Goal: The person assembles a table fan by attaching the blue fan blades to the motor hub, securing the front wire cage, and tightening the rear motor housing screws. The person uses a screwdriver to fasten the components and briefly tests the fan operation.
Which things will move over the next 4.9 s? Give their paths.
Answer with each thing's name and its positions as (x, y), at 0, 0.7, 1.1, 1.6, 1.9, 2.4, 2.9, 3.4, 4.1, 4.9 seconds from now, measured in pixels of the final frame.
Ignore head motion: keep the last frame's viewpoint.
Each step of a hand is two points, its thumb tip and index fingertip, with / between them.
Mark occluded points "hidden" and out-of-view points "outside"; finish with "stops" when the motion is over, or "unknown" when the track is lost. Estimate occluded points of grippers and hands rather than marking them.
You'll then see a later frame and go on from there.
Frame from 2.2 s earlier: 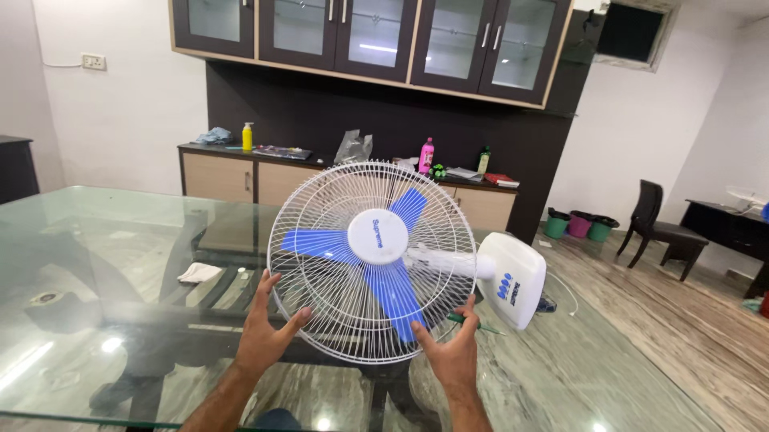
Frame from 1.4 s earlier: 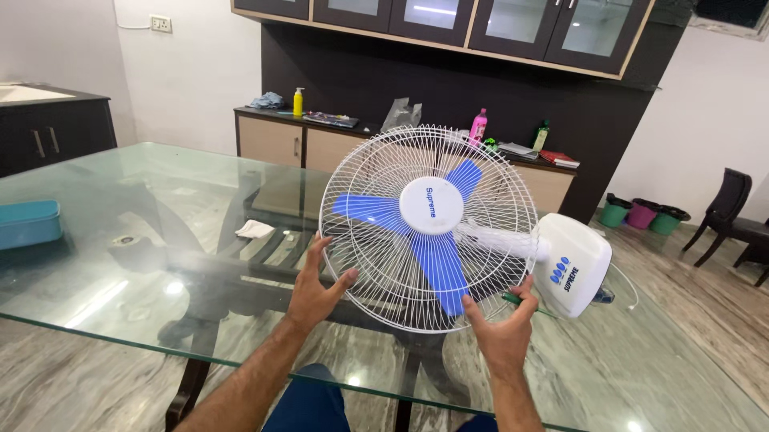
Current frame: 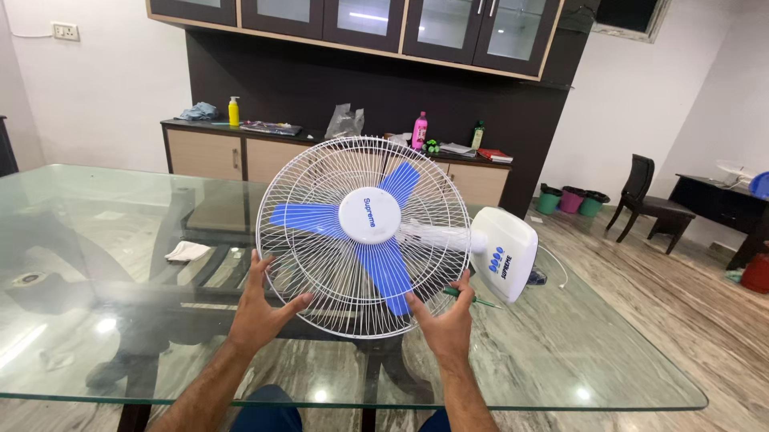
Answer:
right hand: (408, 296)/(452, 281) (404, 300)/(462, 274) (406, 301)/(464, 274) (404, 299)/(458, 267) (406, 298)/(458, 275) (408, 298)/(448, 280) (408, 298)/(453, 277) (408, 299)/(453, 275) (409, 301)/(459, 277) (408, 301)/(460, 274)

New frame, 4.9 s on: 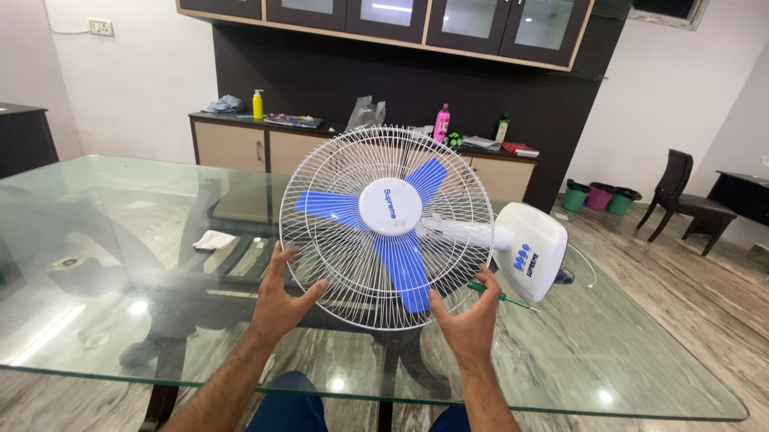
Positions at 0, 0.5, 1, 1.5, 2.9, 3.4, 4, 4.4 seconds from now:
green-handled screwdriver: (501, 296) (501, 298) (502, 297) (501, 293) (485, 289) (478, 288) (488, 289) (489, 292)
right hand: (430, 295)/(484, 269) (430, 294)/(484, 268) (431, 294)/(484, 269) (429, 294)/(483, 266) (421, 293)/(458, 260) (414, 295)/(454, 267) (420, 293)/(459, 271) (421, 295)/(460, 271)

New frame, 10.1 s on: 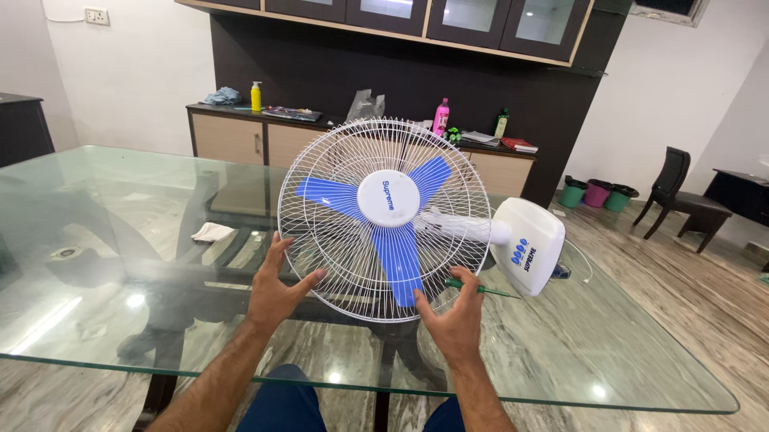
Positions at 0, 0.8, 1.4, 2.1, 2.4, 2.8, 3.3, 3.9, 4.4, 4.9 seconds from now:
white wire front fan cage: (388, 204) (390, 206) (390, 204) (389, 205) (388, 203) (387, 205) (381, 207) (252, 119) (140, 222) (228, 229)
green-handled screwdriver: (482, 289) (484, 288) (485, 286) (483, 287) (483, 286) (483, 288) (495, 289) (499, 292) (492, 292) (459, 289)
left hand: (323, 273)/(292, 236) (324, 275)/(293, 238) (324, 275)/(293, 239) (324, 274)/(292, 240) (324, 273)/(292, 239) (325, 277)/(294, 240) (313, 261)/(280, 241) (135, 182)/(140, 191) (60, 236)/(53, 248) (177, 260)/(170, 257)
right hand: (416, 295)/(454, 270) (417, 296)/(455, 270) (418, 295)/(454, 269) (416, 295)/(453, 269) (417, 295)/(454, 268) (417, 294)/(455, 268) (436, 286)/(473, 262) (447, 285)/(481, 263) (444, 287)/(473, 263) (436, 291)/(437, 282)

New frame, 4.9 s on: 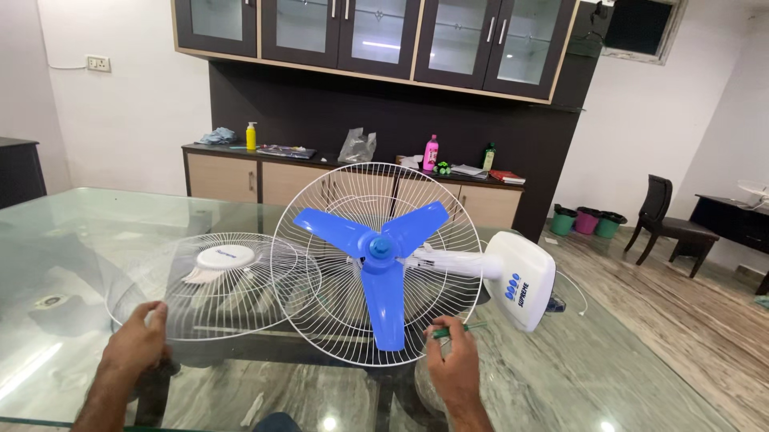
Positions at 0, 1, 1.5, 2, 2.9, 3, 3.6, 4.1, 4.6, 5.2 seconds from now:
green-handled screwdriver: (457, 331) (438, 328) (445, 325) (432, 327) (439, 335) (436, 335) (429, 329) (437, 315) (449, 306) (558, 302)
left hand: (165, 307)/(158, 303) (354, 361)/(338, 366) (359, 360)/(340, 365) (366, 358)/(349, 354) (370, 301)/(365, 301) (370, 297)/(367, 293) (394, 265)/(380, 249) (393, 265)/(386, 247) (394, 266)/(392, 249) (361, 393)/(366, 383)
right hand: (433, 334)/(434, 324) (430, 325)/(433, 309) (436, 318)/(436, 306) (420, 314)/(418, 306) (430, 317)/(428, 311) (423, 319)/(426, 310) (406, 325)/(424, 297) (418, 311)/(454, 281) (432, 300)/(457, 275) (527, 297)/(565, 290)

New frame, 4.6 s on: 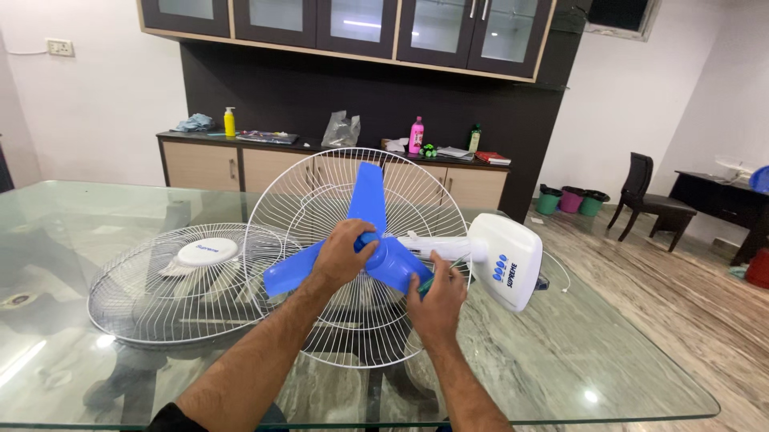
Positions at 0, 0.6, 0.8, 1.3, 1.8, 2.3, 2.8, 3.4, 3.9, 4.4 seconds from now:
white table fan with blue blades: (401, 247) (395, 244) (398, 236) (370, 225) (369, 224) (367, 218) (375, 222) (379, 220) stops
green-handled screwdriver: (433, 281) (539, 272) (526, 290) (398, 312) (423, 297) (408, 318) (405, 330) (403, 336) stops
left hand: (376, 244)/(374, 227) (348, 369)/(353, 358) (327, 333)/(333, 326) (328, 253)/(329, 240) (377, 287)/(364, 266) (381, 308)/(367, 279) (373, 308)/(373, 277) (374, 305)/(370, 277) (386, 293)/(377, 274) (383, 292)/(373, 282)
right hand: (415, 276)/(440, 250) (510, 269)/(546, 260) (501, 281)/(530, 276) (381, 317)/(394, 299) (413, 297)/(417, 276) (401, 313)/(402, 302) (400, 333)/(403, 334) (400, 342)/(404, 337) stops

